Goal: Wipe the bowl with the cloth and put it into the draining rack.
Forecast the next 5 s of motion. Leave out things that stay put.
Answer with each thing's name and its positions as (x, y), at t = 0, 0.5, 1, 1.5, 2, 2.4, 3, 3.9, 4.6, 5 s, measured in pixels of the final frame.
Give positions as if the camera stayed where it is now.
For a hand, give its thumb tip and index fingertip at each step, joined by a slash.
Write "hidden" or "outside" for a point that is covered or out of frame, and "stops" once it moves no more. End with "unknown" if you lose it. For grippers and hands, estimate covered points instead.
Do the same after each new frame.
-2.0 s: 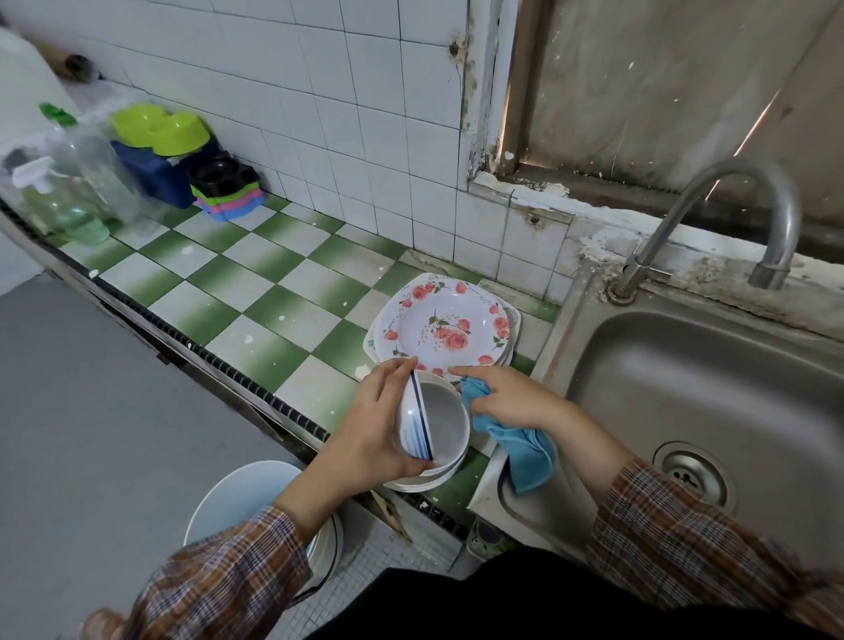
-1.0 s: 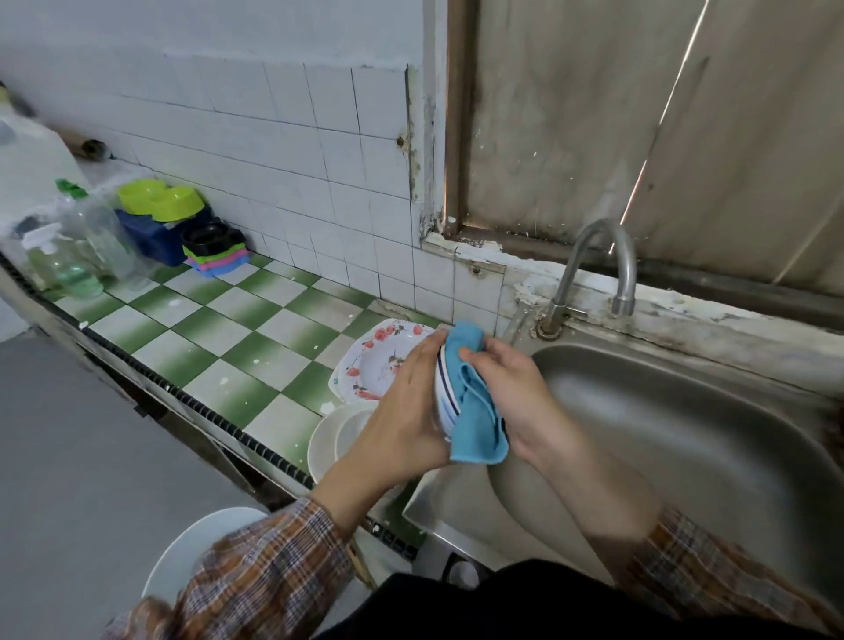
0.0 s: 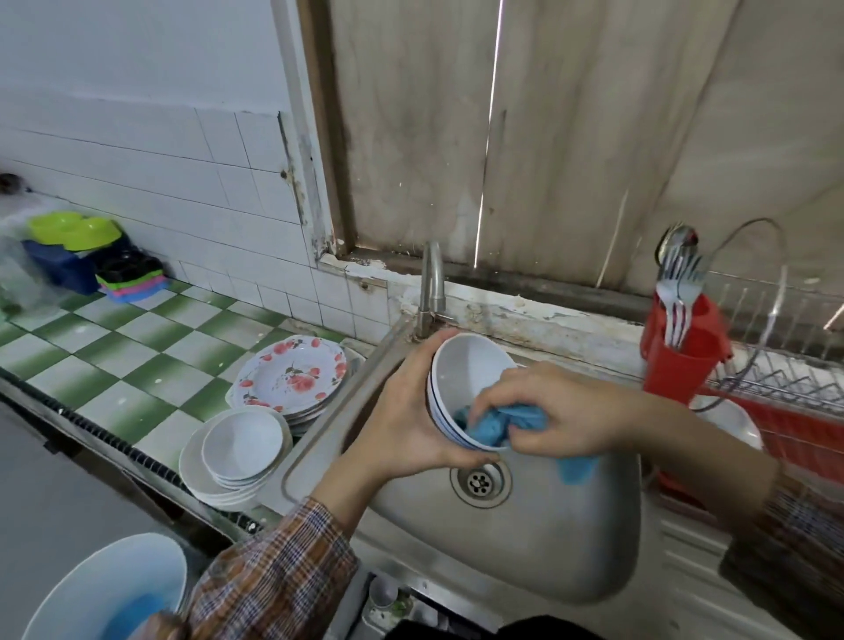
blue cloth: (512, 422) (566, 397) (560, 363) (530, 364) (507, 344) (571, 378) (608, 367) (505, 323) (497, 368) (524, 381)
white bowl with blue stripes: (471, 391) (552, 398) (551, 367) (510, 351) (515, 352) (509, 339) (523, 366) (485, 361) (481, 361) (486, 332)
left hand: (489, 451)/(460, 333) (582, 463)/(525, 336) (587, 429)/(534, 294) (544, 418)/(504, 288) (527, 391)/(501, 287) (516, 397)/(499, 272) (519, 346)/(513, 320) (465, 295)/(497, 312) (473, 311)/(490, 327) (449, 300)/(477, 317)
right hand: (503, 431)/(465, 430) (584, 405)/(535, 405) (544, 341)/(525, 305) (497, 346)/(491, 315) (519, 342)/(489, 342) (525, 365)/(485, 367) (547, 398)/(502, 335) (495, 310)/(504, 288) (487, 397)/(492, 362) (527, 371)/(531, 346)

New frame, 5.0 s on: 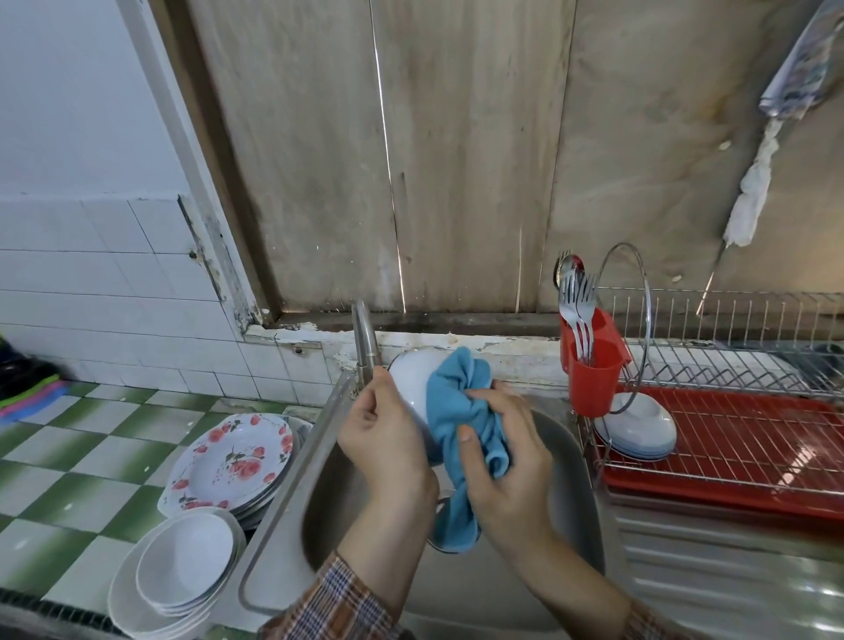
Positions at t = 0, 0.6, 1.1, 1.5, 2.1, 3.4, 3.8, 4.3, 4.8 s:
blue cloth: (464, 429) (514, 424) (518, 362) (516, 364) (555, 385) (475, 406) (491, 416) (656, 493) (843, 559)
white bowl with blue stripes: (422, 389) (470, 380) (477, 389) (474, 380) (494, 385) (457, 375) (446, 378) (588, 447) (761, 492)
left hand: (382, 365)/(411, 377) (413, 335)/(428, 331) (428, 338)/(444, 338) (507, 344)/(471, 348) (505, 366)/(468, 332) (492, 445)/(453, 312) (483, 446)/(447, 325) (576, 396)/(604, 432) (696, 438)/(745, 509)
right hand: (465, 419)/(465, 394) (535, 383)/(524, 372) (521, 335)/(510, 338) (512, 329)/(520, 345) (569, 352)/(534, 341) (489, 414)/(457, 417) (488, 402)/(453, 416) (599, 489)/(599, 397) (762, 556)/(768, 444)

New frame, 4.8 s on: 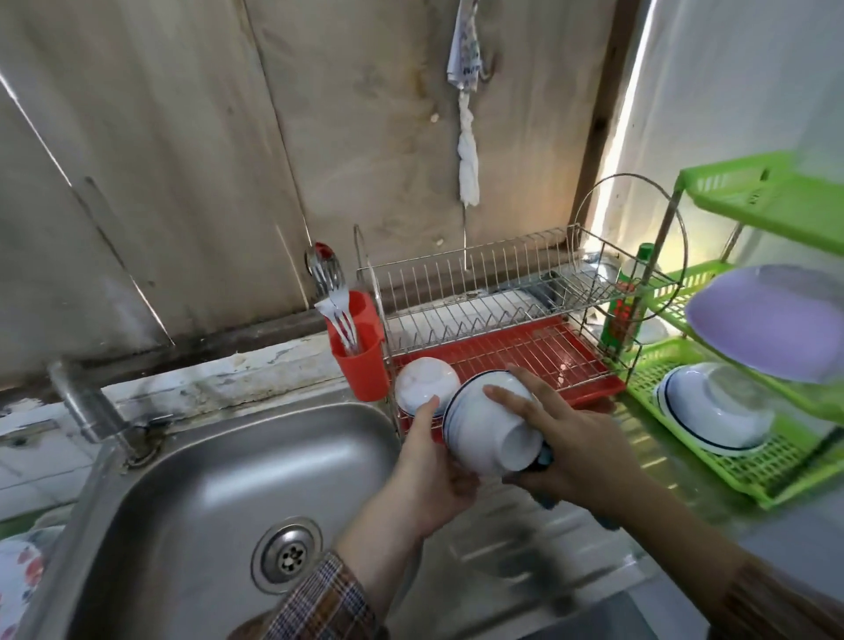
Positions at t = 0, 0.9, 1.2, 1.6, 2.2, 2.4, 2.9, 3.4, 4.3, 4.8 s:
blue cloth: (543, 457) (512, 400) (509, 401) (508, 415) (357, 533) (232, 605) outside outside outside outside
white bowl with blue stripes: (492, 422) (469, 360) (465, 360) stops
left hand: (445, 392)/(493, 438) (456, 385)/(427, 362) (454, 387)/(423, 366) (456, 387)/(411, 357) (293, 563)/(280, 519) outside/(141, 607) outside outside outside outside
right hand: (501, 477)/(484, 381) (458, 367)/(479, 373) (453, 367)/(466, 363) (466, 378)/(490, 345) (329, 513)/(311, 471) (202, 586)/(165, 555) outside outside outside outside

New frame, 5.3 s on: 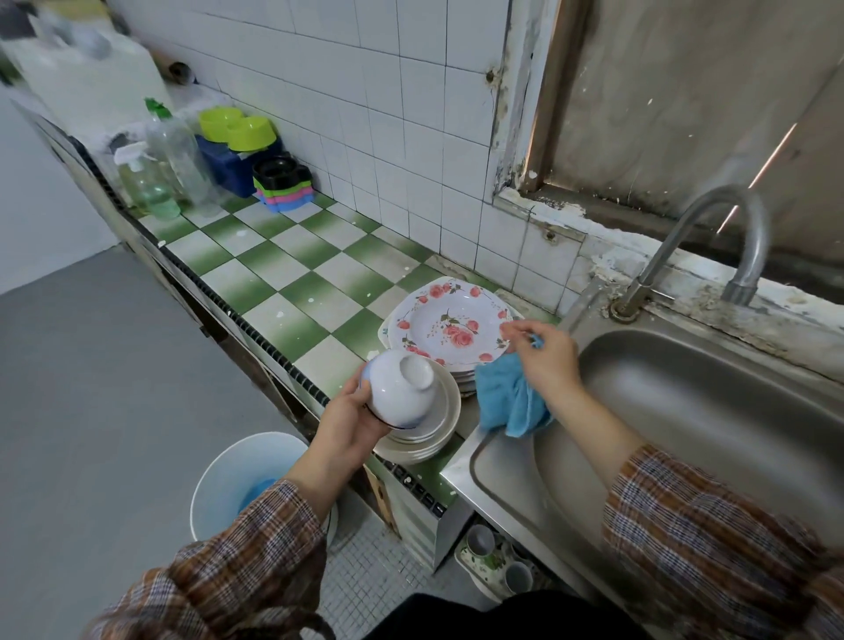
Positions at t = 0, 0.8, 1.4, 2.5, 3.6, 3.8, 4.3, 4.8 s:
blue cloth: (509, 393) (837, 469) outside hidden outside outside outside hidden
white bowl with blue stripes: (400, 388) (800, 418) outside outside hidden outside outside outside
left hand: (371, 384)/(377, 360) (792, 428)/(817, 362) outside unknown
right hand: (508, 327)/(502, 327) outside outside unknown

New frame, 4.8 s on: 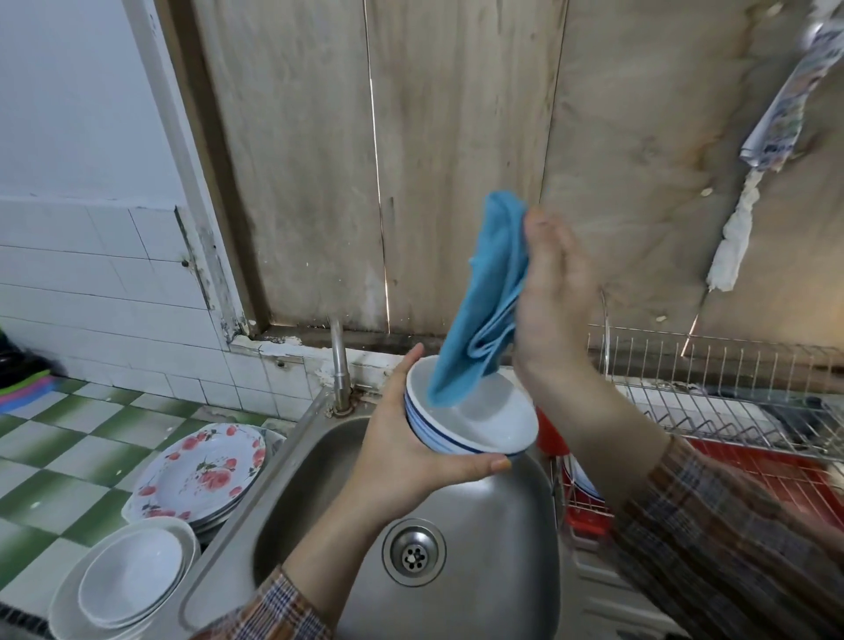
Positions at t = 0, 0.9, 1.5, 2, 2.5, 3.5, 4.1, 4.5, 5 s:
blue cloth: (485, 301) (438, 410) (442, 401) (454, 461) (462, 451) (483, 405) (467, 359) (499, 416) (467, 397)
white bowl with blue stripes: (470, 412) (438, 420) (443, 435) (440, 447) (460, 449) (440, 381) (463, 374) (460, 382) (446, 402)
left hand: (503, 473)/(429, 348) (470, 490)/(400, 326) (466, 504)/(414, 343) (456, 511)/(419, 356) (468, 508)/(430, 349) (464, 421)/(415, 297) (484, 426)/(439, 296) (486, 450)/(449, 297) (457, 457)/(452, 328)
right hand: (529, 204)/(498, 233) (410, 397)/(422, 381) (451, 415)/(425, 401) (430, 478)/(393, 435) (437, 453)/(422, 415) (499, 404)/(469, 422) (446, 348)/(438, 326) (506, 423)/(487, 428) (478, 412)/(455, 411)

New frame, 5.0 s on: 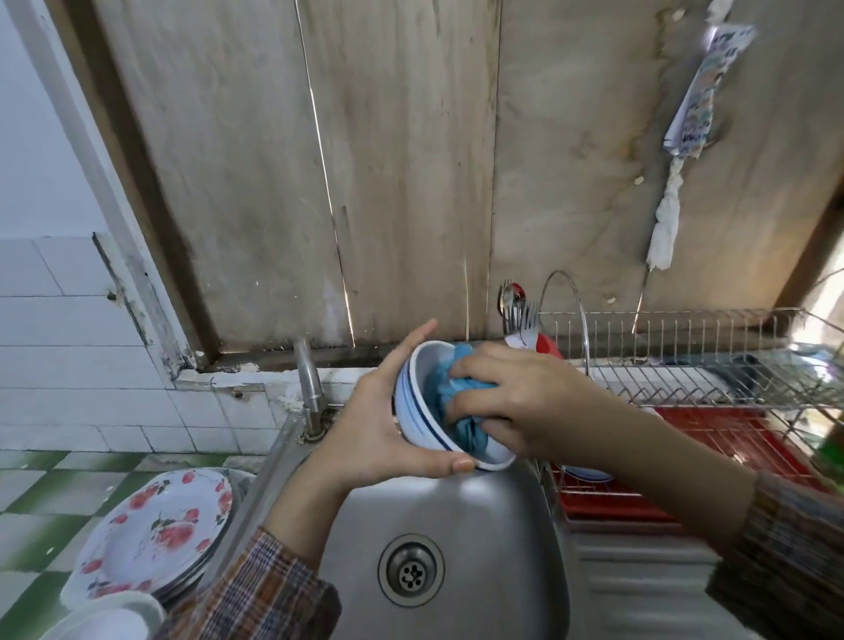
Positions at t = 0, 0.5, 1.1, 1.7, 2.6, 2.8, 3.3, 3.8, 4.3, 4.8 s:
blue cloth: (464, 399) (616, 492) (804, 560) outside (746, 486) (738, 485) (726, 484) (703, 516) (473, 595) (222, 624)
white bowl with blue stripes: (451, 406) (496, 435) (739, 484) (782, 485) (693, 431) (685, 430) (679, 431) (694, 432) (694, 432) hidden
left hand: (471, 463)/(440, 330) (520, 412)/(490, 396) (703, 425)/(717, 471) (719, 457)/(750, 487) (713, 461)/(666, 409) (701, 451)/(661, 411) (703, 450)/(649, 423) (659, 518)/(630, 452) (410, 590)/(374, 542) outside
right hand: (479, 412)/(454, 415) (611, 447)/(575, 395) (744, 569)/(756, 421) (803, 560)/(819, 447) (716, 446)/(709, 435) (707, 446)/(706, 444) (703, 432)/(704, 429) (674, 496)/(674, 452) (461, 605)/(444, 530) (214, 617)/(179, 570)

